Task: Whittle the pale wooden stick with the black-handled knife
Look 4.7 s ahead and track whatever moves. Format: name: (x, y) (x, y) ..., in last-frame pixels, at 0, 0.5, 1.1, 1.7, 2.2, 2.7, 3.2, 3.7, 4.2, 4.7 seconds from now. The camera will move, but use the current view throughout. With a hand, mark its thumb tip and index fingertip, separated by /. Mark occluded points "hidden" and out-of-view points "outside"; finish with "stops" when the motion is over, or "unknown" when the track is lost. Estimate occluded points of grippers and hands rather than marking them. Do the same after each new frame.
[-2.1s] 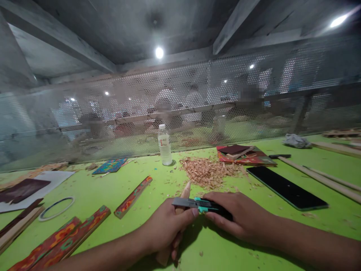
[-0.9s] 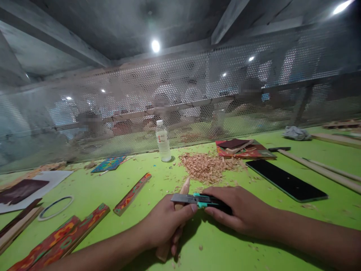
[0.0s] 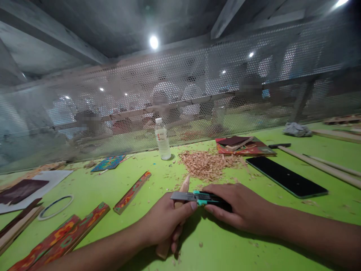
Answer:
black and teal utility knife: (202, 199) (203, 199) (204, 192) (205, 185) (207, 180) (202, 189) (200, 194) (200, 193) (202, 181) (206, 181)
left hand: (199, 203)/(190, 221) (198, 203)/(192, 218) (199, 201)/(187, 215) (198, 198)/(186, 213) (198, 198)/(186, 214) (196, 196)/(185, 216) (195, 193)/(184, 217) (196, 191)/(189, 207) (189, 184)/(181, 208) (188, 189)/(187, 203)
right hand: (207, 209)/(205, 204) (208, 210)/(205, 203) (206, 202)/(205, 198) (207, 193)/(208, 187) (212, 186)/(201, 176) (208, 197)/(197, 182) (207, 203)/(194, 187) (207, 202)/(196, 186) (206, 191)/(197, 171) (209, 189)/(201, 174)

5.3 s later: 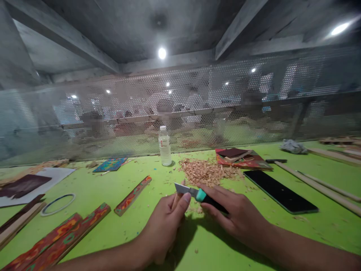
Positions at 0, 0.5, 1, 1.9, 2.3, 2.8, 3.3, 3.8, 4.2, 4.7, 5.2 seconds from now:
black and teal utility knife: (202, 196) (204, 196) (204, 190) (206, 201) (204, 197) (206, 195) (204, 198) (207, 188) (204, 193) (206, 186) (206, 192)
left hand: (190, 195)/(182, 212) (194, 198)/(186, 214) (192, 195)/(186, 215) (192, 201)/(187, 213) (190, 194)/(184, 214) (194, 200)/(190, 210) (194, 198)/(184, 216) (192, 196)/(185, 216) (194, 201)/(184, 219) (196, 205)/(187, 216) (193, 203)/(187, 215)
right hand: (206, 207)/(196, 188) (205, 203)/(197, 188) (204, 200)/(198, 184) (209, 210)/(197, 193) (205, 206)/(197, 188) (206, 202)/(198, 189) (205, 208)/(197, 192) (206, 195)/(200, 186) (204, 197)/(199, 190) (205, 192)/(201, 187) (205, 196)/(201, 190)

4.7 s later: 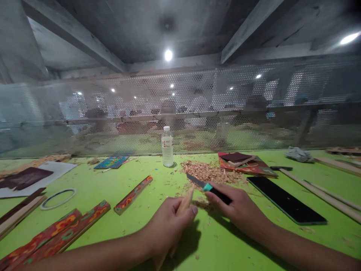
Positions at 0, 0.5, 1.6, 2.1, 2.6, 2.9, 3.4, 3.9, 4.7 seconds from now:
pale pointed wooden stick: (177, 224) (175, 224) (174, 222) (186, 231) (183, 226) (181, 224) (183, 230) (176, 230) (181, 229)
black and teal utility knife: (209, 189) (209, 195) (207, 188) (207, 202) (205, 206) (204, 207) (202, 211) (203, 213) (206, 206)
left hand: (199, 208)/(189, 219) (196, 206)/(189, 218) (197, 202)/(195, 209) (210, 226)/(200, 228) outside (200, 211)/(189, 229) (211, 232)/(185, 247) (200, 232)/(179, 242) (207, 231)/(185, 244)
right hand: (208, 195)/(204, 190) (208, 199)/(204, 193) (207, 196)/(203, 191) (205, 210)/(204, 206) (205, 216)/(207, 215) (204, 217)/(207, 216) (206, 225)/(204, 218) (205, 225)/(203, 220) (206, 215)/(205, 211)

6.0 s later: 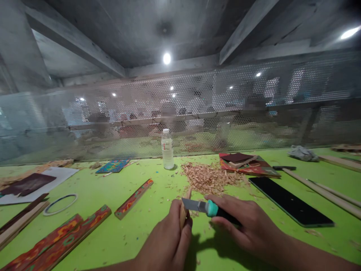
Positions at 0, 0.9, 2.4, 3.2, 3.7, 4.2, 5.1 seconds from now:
pale pointed wooden stick: (180, 227) (181, 229) (181, 232) (182, 231) (179, 233) stops
black and teal utility knife: (213, 210) (212, 213) (214, 196) (216, 199) (212, 211) (213, 201) (213, 201)
left hand: (191, 223)/(191, 221) (196, 216)/(194, 217) (198, 218)/(196, 223) (196, 206)/(193, 236) (202, 219)/(198, 230) (199, 212)/(192, 230) (200, 215)/(194, 231)
right hand: (214, 223)/(204, 201) (211, 225)/(202, 211) (212, 203)/(216, 208) (213, 206)/(217, 210) (212, 222)/(212, 218) (210, 208)/(216, 213) (210, 208)/(217, 214)

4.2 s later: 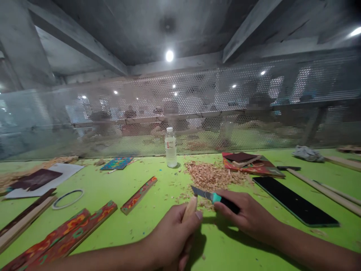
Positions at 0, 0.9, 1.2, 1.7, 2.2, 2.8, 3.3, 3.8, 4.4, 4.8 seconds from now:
pale pointed wooden stick: (183, 230) (184, 231) (185, 230) (190, 233) (191, 232) (192, 224) (184, 227) (182, 229) (179, 232) (175, 240)
black and teal utility knife: (217, 199) (217, 199) (217, 209) (216, 199) (216, 200) (209, 195) (210, 183) (211, 186) (212, 188) hidden
left hand: (204, 210)/(197, 226) (205, 212)/(199, 228) (205, 215)/(204, 228) (209, 224)/(204, 234) (211, 224)/(206, 232) (208, 215)/(205, 229) (205, 219)/(205, 217) unknown
right hand: (215, 206)/(220, 211) (214, 205)/(221, 212) (214, 219)/(215, 218) (214, 204)/(213, 205) (213, 206)/(215, 208) (207, 199)/(211, 204) (210, 199)/(209, 190) stops

